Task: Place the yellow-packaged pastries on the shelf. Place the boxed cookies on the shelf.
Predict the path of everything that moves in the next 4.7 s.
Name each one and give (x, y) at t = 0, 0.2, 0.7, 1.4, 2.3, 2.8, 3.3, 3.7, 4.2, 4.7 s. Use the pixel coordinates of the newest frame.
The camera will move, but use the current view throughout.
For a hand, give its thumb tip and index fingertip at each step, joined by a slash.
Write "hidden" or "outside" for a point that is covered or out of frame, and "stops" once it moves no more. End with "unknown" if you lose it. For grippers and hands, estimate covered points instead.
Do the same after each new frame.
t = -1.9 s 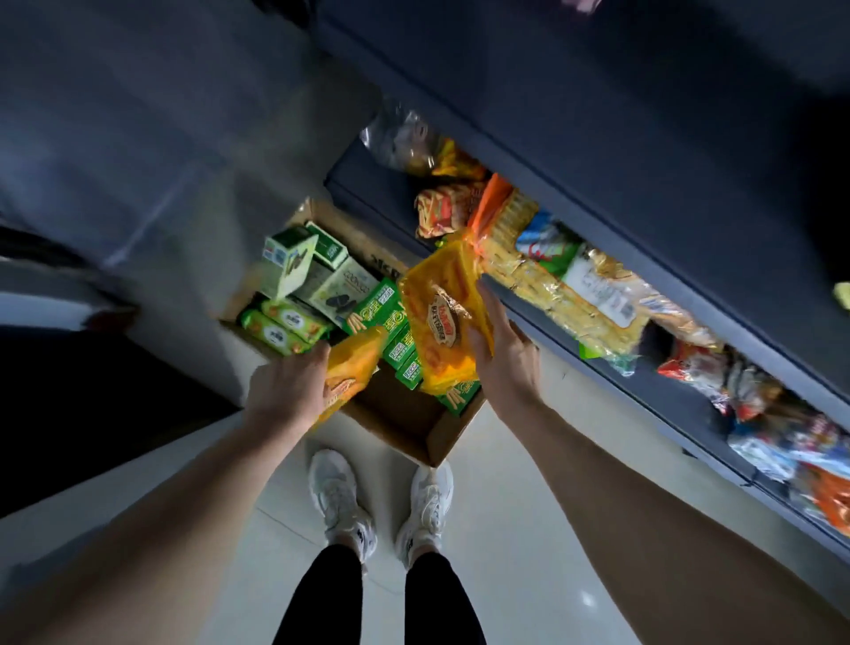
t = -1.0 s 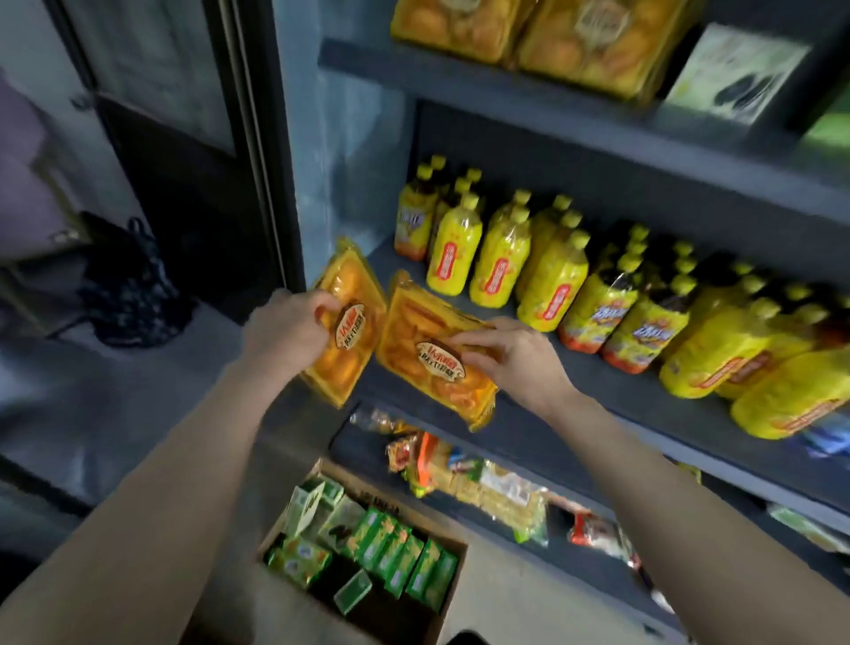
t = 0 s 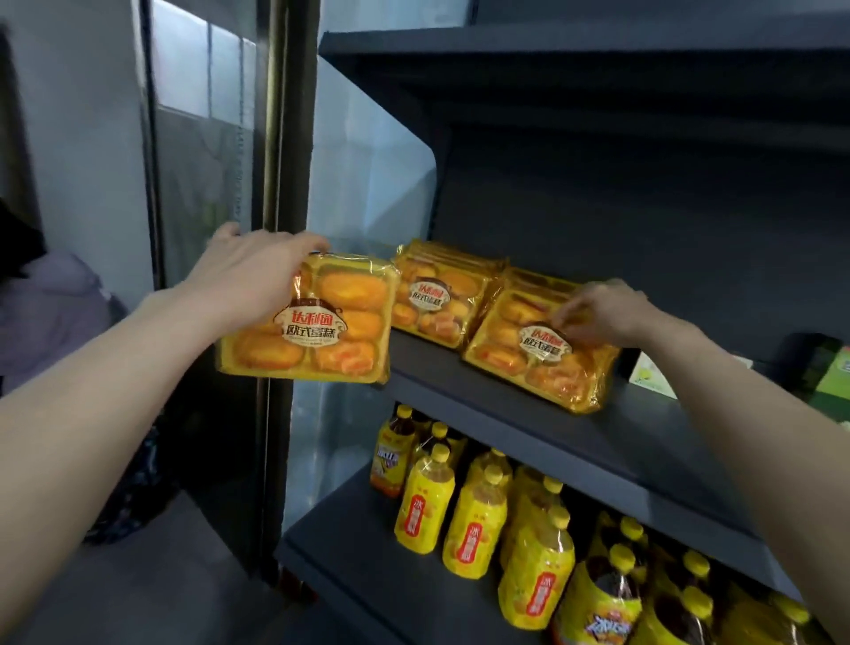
yellow pastry pack: (309, 319) (365, 313) (424, 307) (409, 314) hidden hidden hidden hidden hidden hidden
left hand: (285, 265)/(327, 238) (350, 253)/(385, 245) (395, 325)/(402, 298) (345, 362)/(353, 329) outside outside outside outside outside outside
right hand: (562, 334)/(550, 328) (474, 286)/(465, 251) (470, 282)/(459, 269) (444, 320)/(441, 298) outside outside outside outside outside outside

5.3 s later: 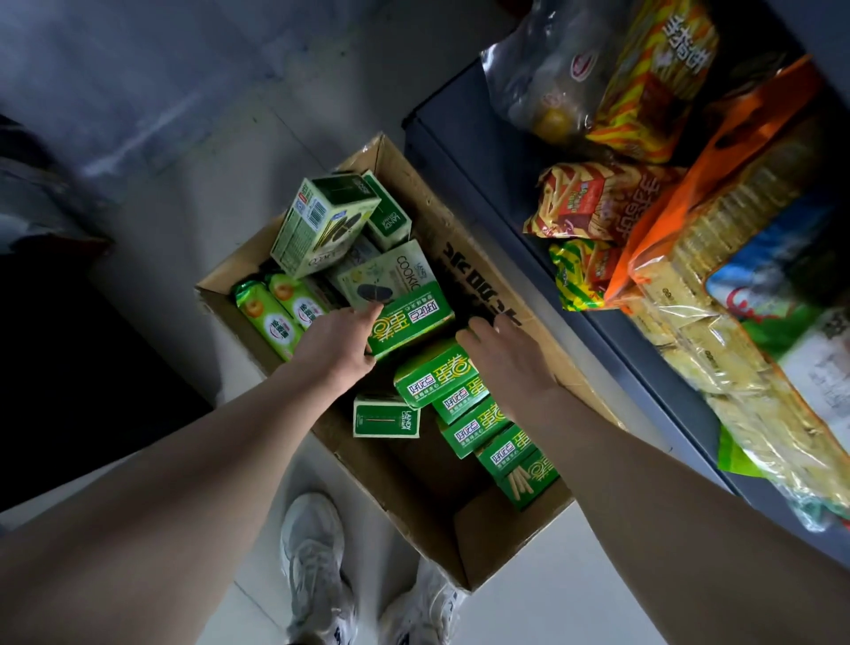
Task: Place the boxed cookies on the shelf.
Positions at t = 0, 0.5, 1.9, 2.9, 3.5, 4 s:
pale green Cookico box: (385, 279) (385, 279) (299, 323) hidden hidden hidden
pale green Cookico box: (324, 223) (324, 223) (318, 245) hidden hidden hidden
green egg roll box: (409, 319) (406, 347) (393, 351) (393, 351) hidden hidden
green egg roll box: (436, 374) (428, 377) (447, 358) (447, 358) hidden hidden
left hand: (370, 355)/(378, 294) (374, 376)/(391, 327) (329, 347)/(316, 326) unknown
right hand: (499, 381)/(467, 333) (474, 345)/(441, 319) (360, 251)/(330, 198) unknown

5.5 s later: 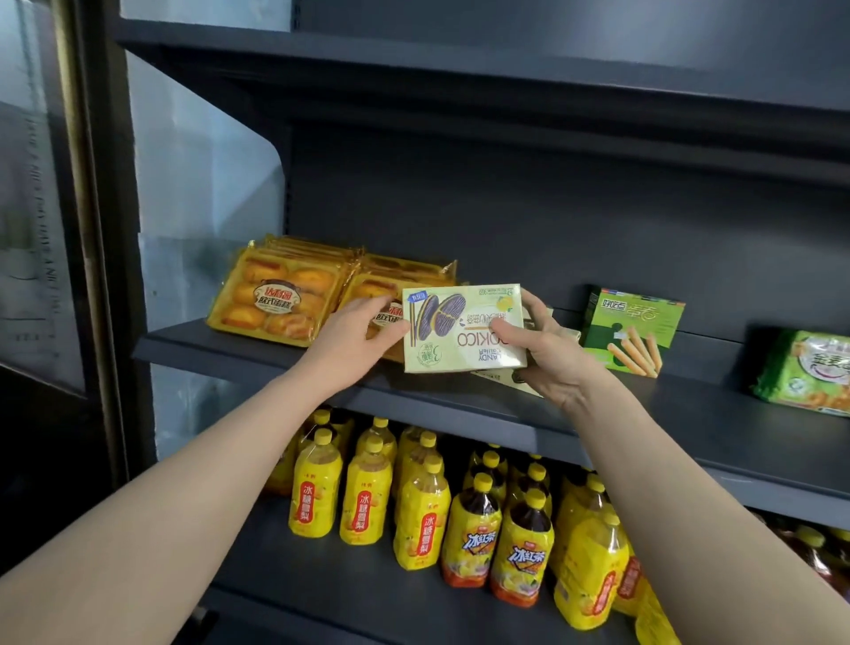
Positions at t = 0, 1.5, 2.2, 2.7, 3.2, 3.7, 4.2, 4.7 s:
pale green Cookico box: (462, 327) (512, 329) (447, 374) stops
left hand: (408, 320)/(392, 286) (413, 349)/(417, 326) (274, 427)/(282, 404) outside outside outside outside outside
right hand: (487, 330)/(497, 292) (517, 350)/(524, 308) (393, 387)/(408, 354) outside outside outside outside outside

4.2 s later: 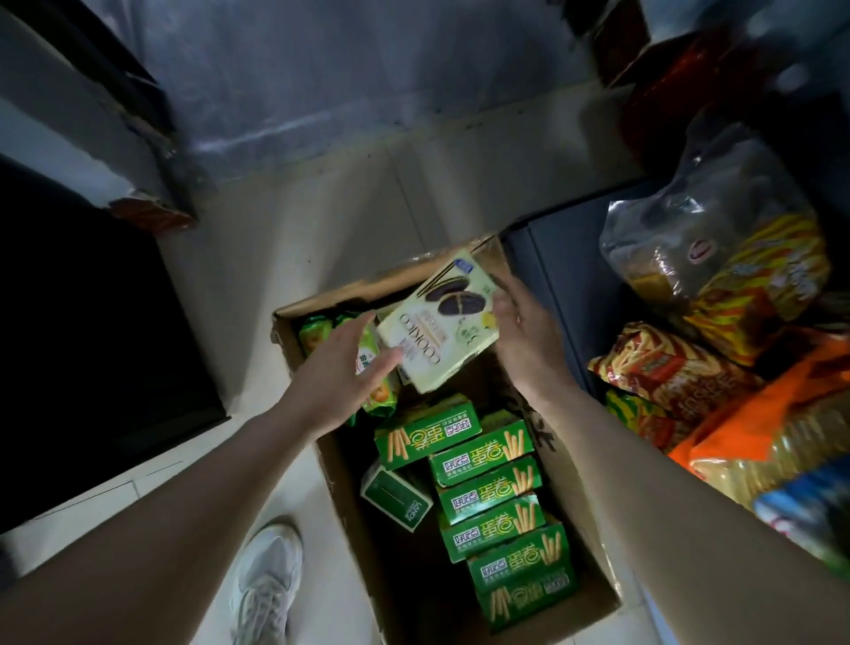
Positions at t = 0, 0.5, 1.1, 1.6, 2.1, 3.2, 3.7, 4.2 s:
pale green Cookico box: (441, 321) (363, 350) (360, 354) (387, 454) hidden hidden hidden hidden
pale green Cookico box: (415, 340) (415, 338) (431, 349) (749, 368) hidden hidden hidden hidden
left hand: (409, 349)/(386, 315) (352, 364)/(325, 309) (345, 358)/(321, 305) (352, 455)/(311, 342) unknown
right hand: (501, 290)/(483, 271) (425, 342)/(445, 322) (432, 366)/(466, 331) (754, 446)/(778, 352) unknown

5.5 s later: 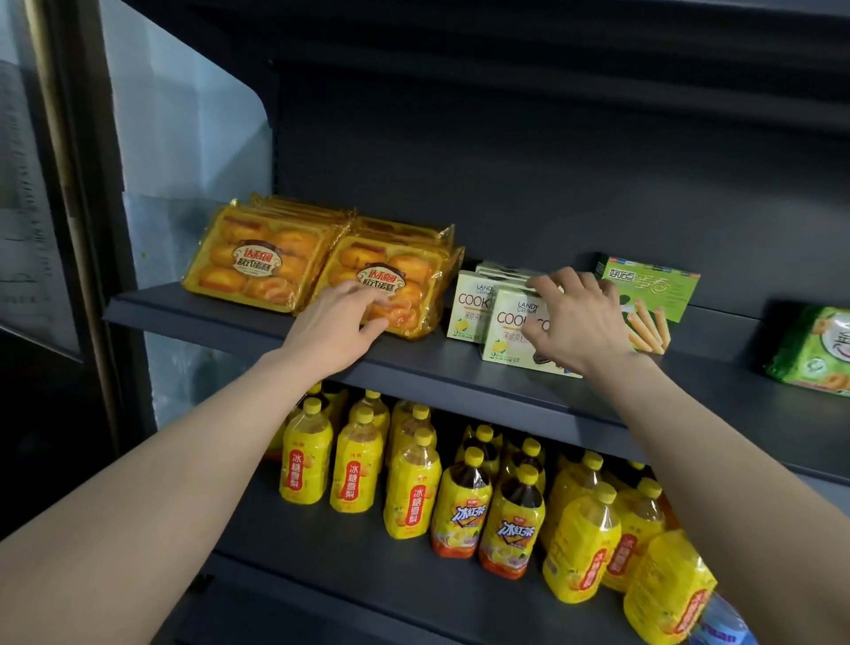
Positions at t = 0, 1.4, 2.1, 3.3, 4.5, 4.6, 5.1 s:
pale green Cookico box: (531, 330) hidden hidden hidden (551, 344) stops
pale green Cookico box: outside outside outside outside (200, 425) (247, 372) (499, 280)
green egg roll box: outside outside outside outside (357, 579) (456, 500) (772, 373)
left hand: (386, 317)/(388, 299) outside outside outside (152, 342)/(176, 344) (193, 288)/(212, 289) (472, 264)/(457, 240)
right hand: (530, 320)/(538, 298) outside outside outside (463, 451)/(476, 430) (570, 389)/(575, 375) (800, 288)/(821, 285)

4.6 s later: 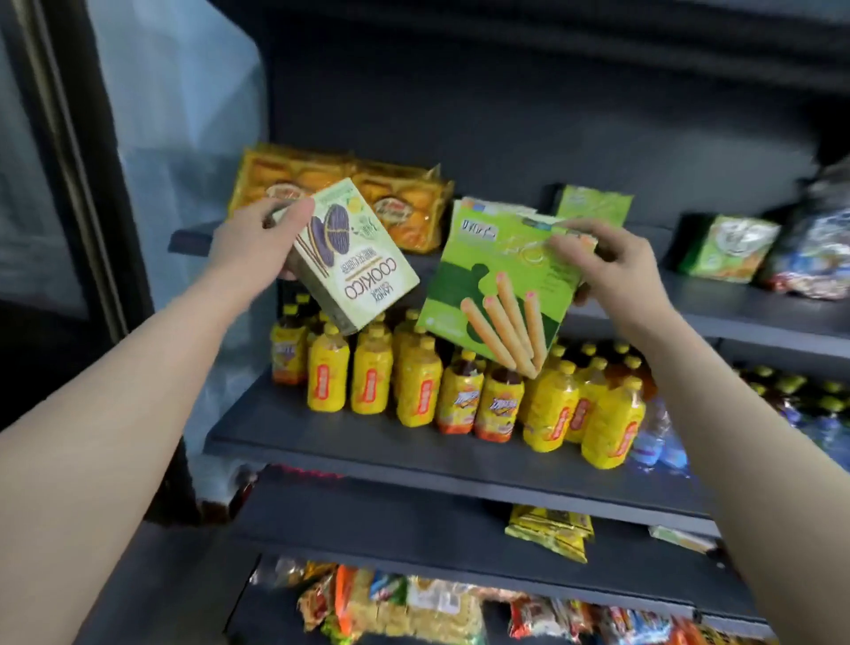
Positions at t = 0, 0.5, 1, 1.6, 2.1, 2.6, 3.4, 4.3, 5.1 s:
pale green Cookico box: (345, 255) (498, 190) (543, 190) (549, 194) (548, 194) (527, 241) (522, 244) (507, 258) hidden
green egg roll box: (502, 286) (665, 241) (621, 225) (648, 211) (648, 211) (606, 226) (587, 225) (571, 248) hidden
left hand: (310, 198)/(307, 204) (479, 180)/(466, 165) (508, 200)/(524, 155) (492, 181)/(487, 152) (517, 207)/(498, 170) (517, 222)/(516, 196) (540, 250)/(534, 203) (386, 348)/(374, 327) outside
right hand: (552, 236)/(553, 232) (682, 188)/(696, 186) (628, 182)/(623, 182) (587, 187)/(572, 192) (563, 193)/(564, 160) (595, 197)/(597, 174) (590, 227)/(610, 191) (455, 345)/(462, 312) outside

